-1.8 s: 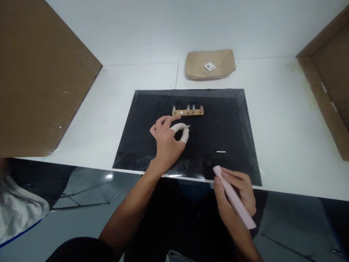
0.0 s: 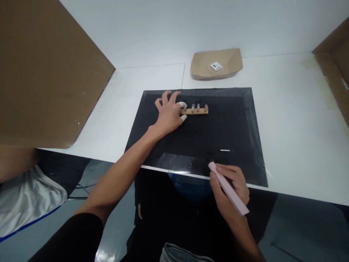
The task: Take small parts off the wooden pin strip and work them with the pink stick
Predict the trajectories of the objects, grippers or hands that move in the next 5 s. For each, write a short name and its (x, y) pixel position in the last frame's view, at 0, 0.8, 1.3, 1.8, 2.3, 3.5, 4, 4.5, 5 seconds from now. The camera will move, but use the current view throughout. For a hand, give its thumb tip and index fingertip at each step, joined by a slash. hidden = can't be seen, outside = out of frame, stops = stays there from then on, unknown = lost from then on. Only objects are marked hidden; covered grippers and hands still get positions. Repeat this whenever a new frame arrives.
pink stick: (228, 188) (225, 186) (258, 132) (289, 63) (272, 65) (281, 70) (274, 74) (268, 70) (263, 73)
left hand: (181, 117)/(184, 110) (182, 117)/(183, 102) (167, 98)/(163, 88) (145, 71)/(136, 66) (136, 70)/(130, 68) (151, 73)/(140, 66) (189, 114)/(193, 102) (192, 115)/(191, 111) (190, 112)/(192, 112)
right hand: (213, 173)/(215, 170) (212, 171)/(212, 168) (237, 127)/(242, 121) (268, 70)/(282, 61) (267, 72)/(279, 62) (266, 72)/(269, 67) (286, 57)/(266, 67) (260, 71)/(260, 71) (256, 74)/(256, 72)

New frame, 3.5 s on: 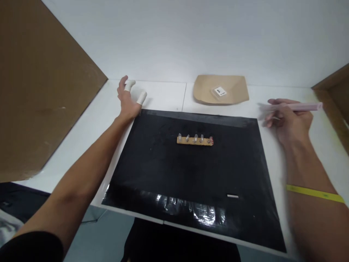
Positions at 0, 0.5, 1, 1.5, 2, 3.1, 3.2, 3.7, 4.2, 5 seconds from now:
pink stick: (292, 108) (286, 111) (278, 106) (273, 108) (274, 108) (273, 106) (274, 105) (272, 108) (274, 107) (280, 107)
small clear nail tip on metal peg: (196, 138) (196, 138) (196, 138) (196, 138) (198, 138) (199, 138) (200, 137) (195, 132) (191, 180) (187, 181)
left hand: (150, 93)/(137, 83) (191, 147)/(196, 131) (194, 146)/(193, 140) (193, 142)/(194, 141) (194, 140)/(197, 142) (196, 141)/(197, 141) (197, 141)/(198, 141) (192, 137)/(194, 138) (191, 179)/(190, 178) (183, 179)/(188, 178)
right hand: (275, 107)/(278, 101) (302, 100)/(275, 102) (271, 107)/(268, 104) (266, 109)/(264, 104) (265, 109)/(264, 104) (266, 109)/(264, 104) (266, 109)/(264, 104) (265, 110)/(263, 105) (264, 112)/(264, 106) (282, 106)/(267, 106)

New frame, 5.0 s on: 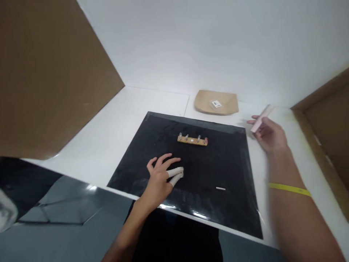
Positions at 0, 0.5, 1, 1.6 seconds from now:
pink stick: (261, 119) (260, 119) (257, 122) (256, 124)
left hand: (179, 172)/(184, 171) (178, 170)/(183, 170) (175, 168)/(178, 167) (173, 168)/(177, 167)

